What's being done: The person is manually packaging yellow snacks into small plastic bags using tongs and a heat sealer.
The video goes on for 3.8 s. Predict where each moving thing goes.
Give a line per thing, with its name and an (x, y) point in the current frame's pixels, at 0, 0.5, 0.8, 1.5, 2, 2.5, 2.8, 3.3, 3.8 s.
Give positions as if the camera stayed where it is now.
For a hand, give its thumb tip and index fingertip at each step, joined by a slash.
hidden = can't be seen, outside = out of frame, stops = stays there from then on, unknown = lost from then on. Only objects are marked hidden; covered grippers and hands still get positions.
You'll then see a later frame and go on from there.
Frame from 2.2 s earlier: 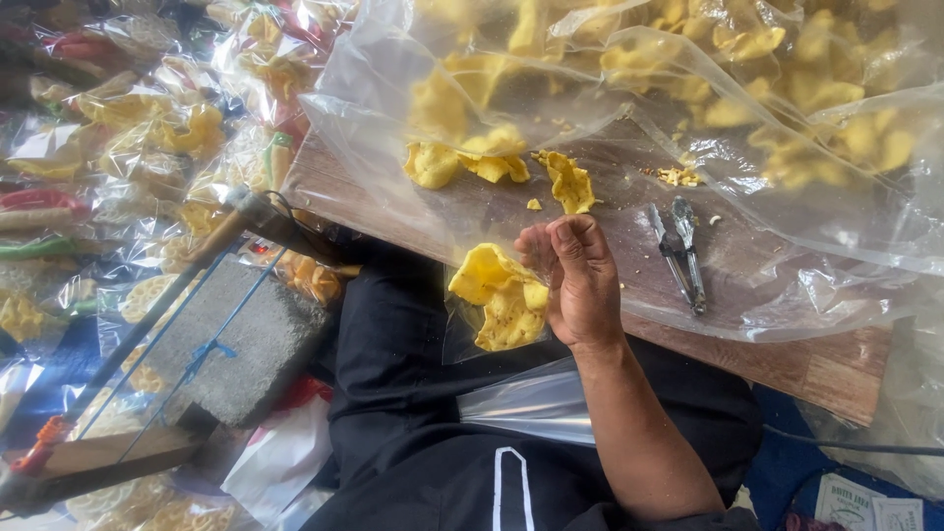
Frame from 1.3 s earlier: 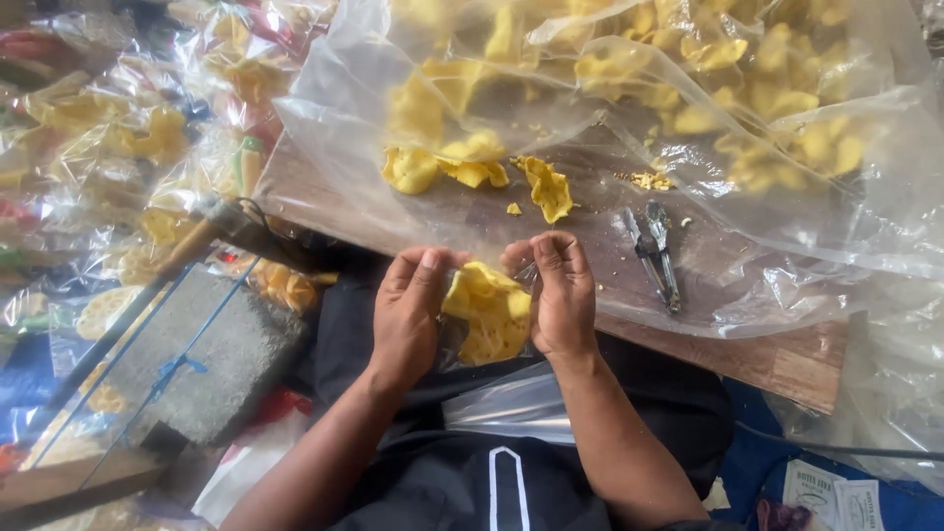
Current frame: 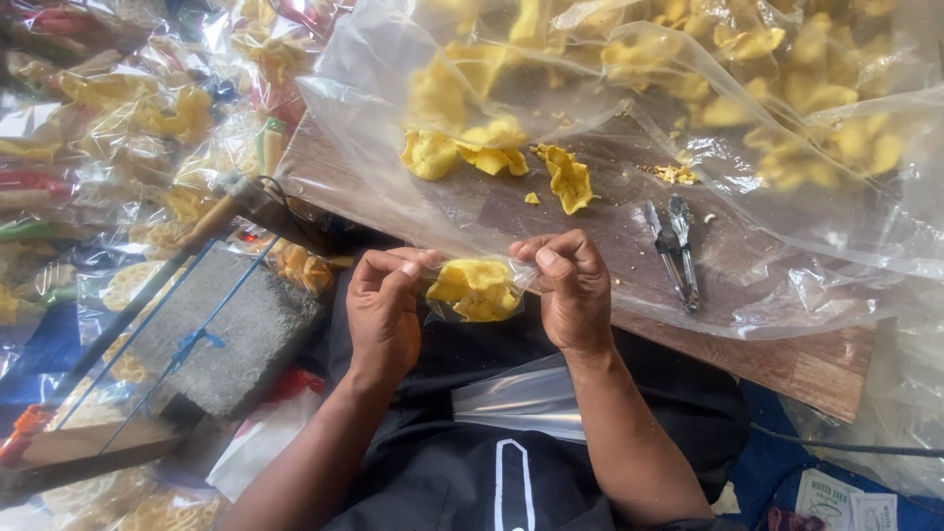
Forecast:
small clear bag of yellow crackers: (474, 289) (420, 303) (369, 299) (281, 327) (239, 340) (231, 337) (228, 337) (223, 337) (215, 340)
left hand: (414, 263)/(406, 272) (347, 295)/(346, 294) (314, 322)/(304, 297) (216, 367)/(216, 355) (136, 375)/(121, 386) (132, 372)/(118, 393) (126, 370)/(114, 392) (119, 374)/(109, 396) (115, 382)/(106, 401)
right hand: (544, 251)/(545, 261) (461, 256)/(472, 247) (416, 265)/(403, 247) (301, 285)/(289, 275) (220, 259)/(247, 251) (214, 254)/(239, 248) (212, 253)/(238, 248) (209, 256)/(235, 252) (198, 258)/(228, 253)

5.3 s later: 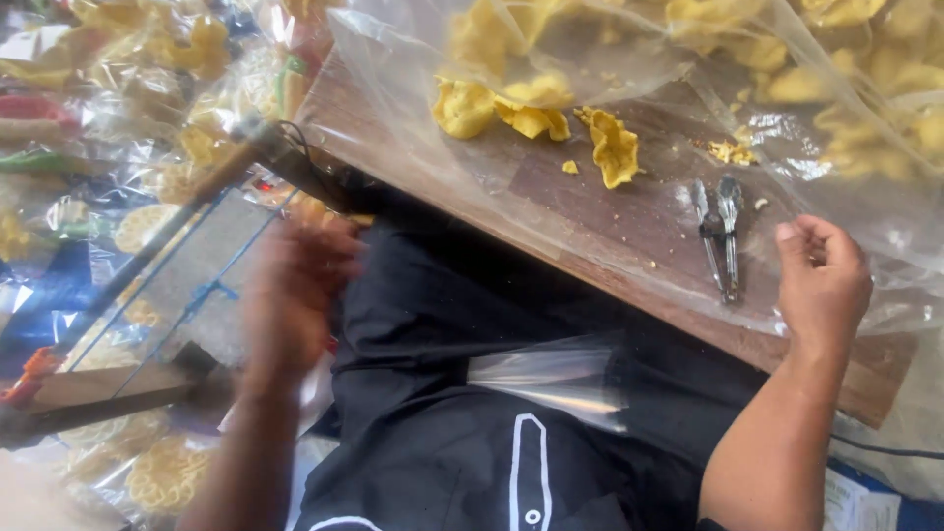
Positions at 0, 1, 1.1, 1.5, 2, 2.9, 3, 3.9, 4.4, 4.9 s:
metal tongs: (720, 237) (720, 237) (720, 237) (720, 237) (720, 237) (720, 237) (720, 237) (719, 222) (601, 144) (617, 149)
small clear plastic bag: hidden (577, 357) (574, 348) (557, 339) (568, 308) (528, 316) (539, 353) (503, 296) (483, 291) (474, 282)
broad curled yellow cracker: (534, 109) (534, 109) (534, 109) (534, 109) (534, 109) (534, 109) (534, 109) (534, 109) (534, 109) (547, 136)
left hand: (285, 255)/(309, 229) (571, 336)/(577, 326) (565, 324)/(570, 312) (555, 324)/(554, 315) (529, 340)/(531, 314) (470, 302)/(463, 237) (501, 349)/(504, 259) (468, 295)/(466, 292) (450, 291)/(446, 290) (439, 283)/(438, 284)
right hand: (785, 232)/(800, 223) (643, 325)/(651, 290) (609, 357)/(614, 307) (575, 336)/(579, 348) (620, 292)/(610, 290) (595, 310)/(590, 309) (578, 331)/(573, 333) (704, 252)/(738, 225) (604, 176)/(617, 137) (621, 170)/(625, 141)

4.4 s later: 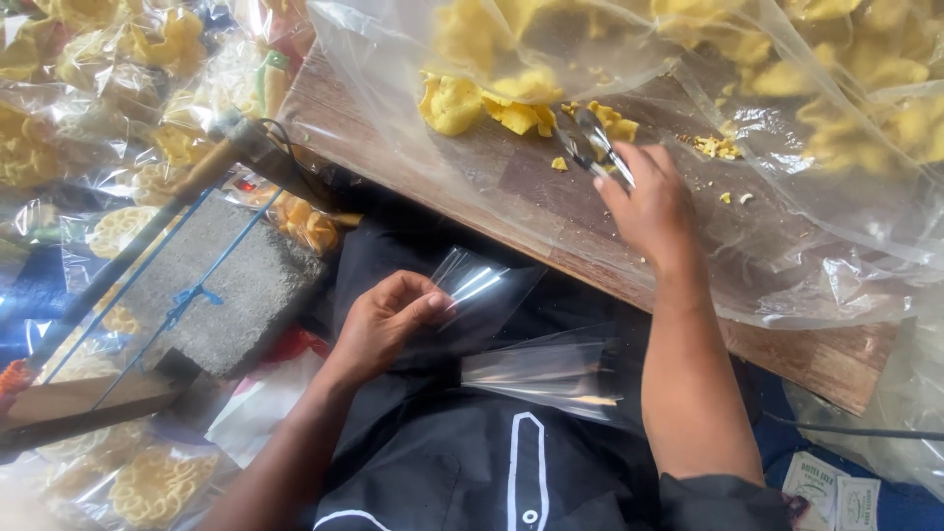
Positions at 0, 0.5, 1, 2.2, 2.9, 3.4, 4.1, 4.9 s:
metal tongs: (597, 152) (612, 157) (741, 187) (669, 218) (672, 257) (675, 261) (662, 252) (642, 269)
small clear plastic bag: (479, 298) (470, 289) (476, 292) (460, 244) (445, 215) (451, 220) (466, 219) (485, 243)
broad curled yellow cracker: (519, 106) (544, 144) (617, 163) (592, 158) (575, 209) (574, 224) (576, 201) (552, 239)
left hand: (446, 298)/(442, 297) (435, 290)/(434, 290) (435, 295)/(439, 291) (447, 246)/(440, 237) (459, 245)/(463, 235) (462, 254)/(471, 242) (476, 268)/(489, 254) (521, 284)/(511, 228)
right hand: (600, 185)/(613, 146) (617, 178)/(621, 150) (734, 223)/(757, 189) (676, 248)/(692, 216) (685, 295)/(694, 254) (693, 297)/(698, 254) (686, 287)/(684, 251) (670, 306)/(667, 264)

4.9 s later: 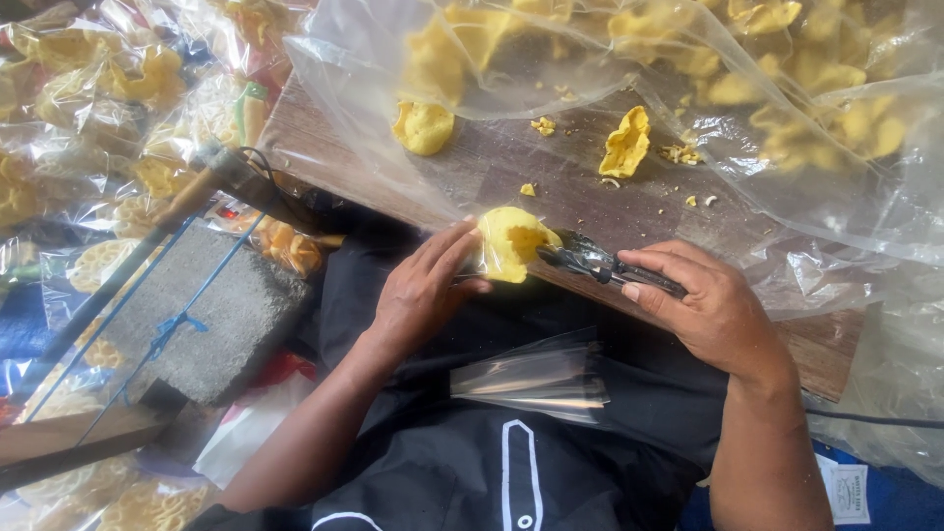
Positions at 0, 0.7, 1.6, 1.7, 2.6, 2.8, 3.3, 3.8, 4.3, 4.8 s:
metal tongs: (599, 264) (574, 279) (730, 190) (754, 183) (888, 145) (925, 134) (610, 119) (237, 247) (343, 242) (623, 173)
small clear plastic bag: (450, 251) (463, 268) (472, 334) (481, 344) (505, 362) (493, 336) (474, 330) (460, 346) (453, 330) (436, 299)
broad curled yellow cracker: (512, 242) (509, 275) (470, 353) (479, 362) (502, 373) (492, 352) (477, 340) (457, 346) (449, 329) (440, 311)
left hand: (489, 288)/(473, 234) (522, 317)/(518, 241) (441, 282)/(472, 282) (454, 304)/(492, 315) (489, 408)/(511, 317) (488, 380)/(501, 300) (474, 360)/(476, 299) (451, 341)/(457, 316) (446, 332)/(446, 295) (442, 331)/(426, 266)
right hand: (629, 297)/(623, 257) (612, 296)/(596, 266) (745, 237)/(762, 203) unknown

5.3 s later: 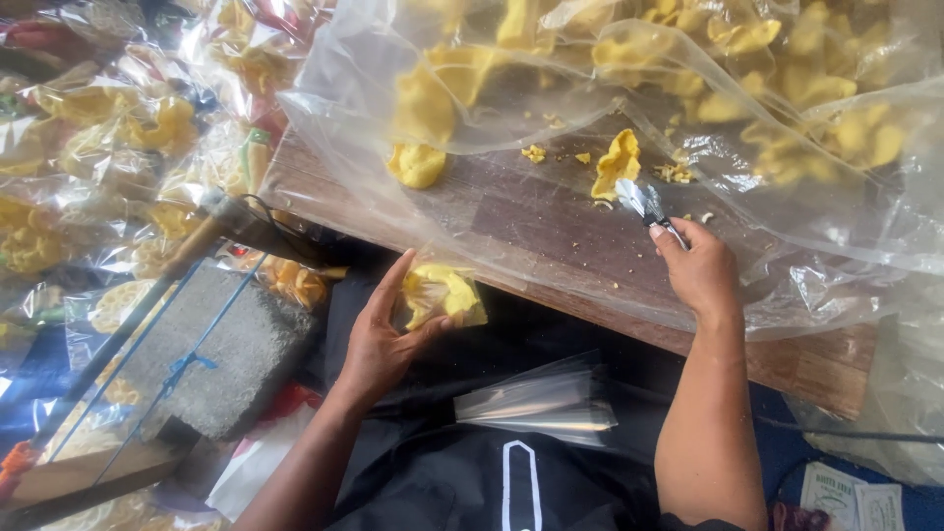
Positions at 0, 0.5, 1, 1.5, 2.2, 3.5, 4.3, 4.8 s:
metal tongs: (652, 214) (668, 219) (629, 265) (601, 292) (591, 324) (594, 278) (564, 300) (565, 289)
small clear plastic bag: (440, 292) (450, 271) (444, 252) (454, 276) (498, 329) (500, 284) (508, 318) (495, 321)
broad curled yellow cracker: (441, 296) (441, 278) (429, 256) (445, 270) (475, 327) (476, 295) (486, 355) (481, 359)
narrow curled yellow cracker: (617, 164) (625, 177) (551, 254) (541, 303) (558, 347) (497, 297) (495, 325) (488, 314)
left hand: (462, 325)/(415, 248) (454, 309)/(421, 243) (430, 282)/(410, 219) (433, 282)/(436, 232) (468, 356)/(473, 296) (490, 311)/(473, 261) (509, 347)/(506, 282) (495, 336)/(490, 258)
right hand: (656, 232)/(665, 226) (676, 241)/(680, 225) (655, 298)/(647, 255) (637, 313)/(623, 276) (631, 342)/(621, 310) (630, 301)/(609, 247) (592, 313)/(567, 264) (596, 303)/(582, 253)

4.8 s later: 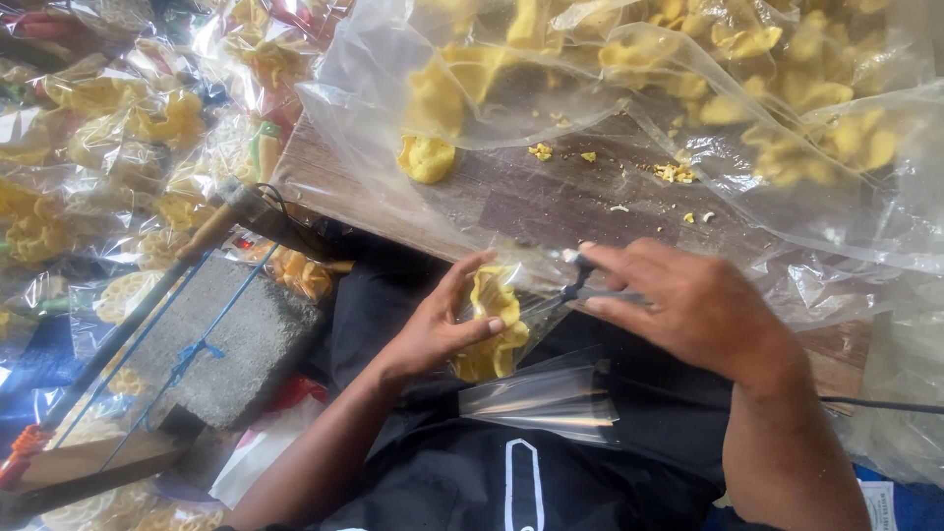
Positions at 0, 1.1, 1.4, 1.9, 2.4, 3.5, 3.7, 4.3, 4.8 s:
metal tongs: (568, 283) (632, 228) stops
small clear plastic bag: (499, 314) (495, 316) (485, 315) (470, 317) (446, 307) (395, 309) (380, 309) (386, 320) (362, 314)
broad curled yellow cracker: (484, 351) (500, 343) (488, 338) (476, 346) (453, 334) (409, 332) (395, 331) (396, 341) (382, 333)
narrow curled yellow cracker: (496, 301) (479, 288) (475, 293) (455, 295) (438, 290) (376, 289) (360, 291) (370, 305) (340, 297)
left hand: (499, 328)/(494, 252) (496, 293)/(481, 253) (463, 268)/(463, 262) (431, 254)/(440, 264) (421, 258)/(421, 250) (332, 268)/(348, 264) (306, 272)/(329, 267) (338, 278)/(339, 276) (274, 296)/(302, 271)
right hand: (600, 296)/(587, 246) (496, 263)/(493, 261) (488, 270)/(483, 257) (489, 256)/(484, 257) (461, 275)/(462, 275) (436, 251)/(432, 252) (424, 248)/(416, 250) (402, 255)/(398, 258) (403, 240)/(399, 243)

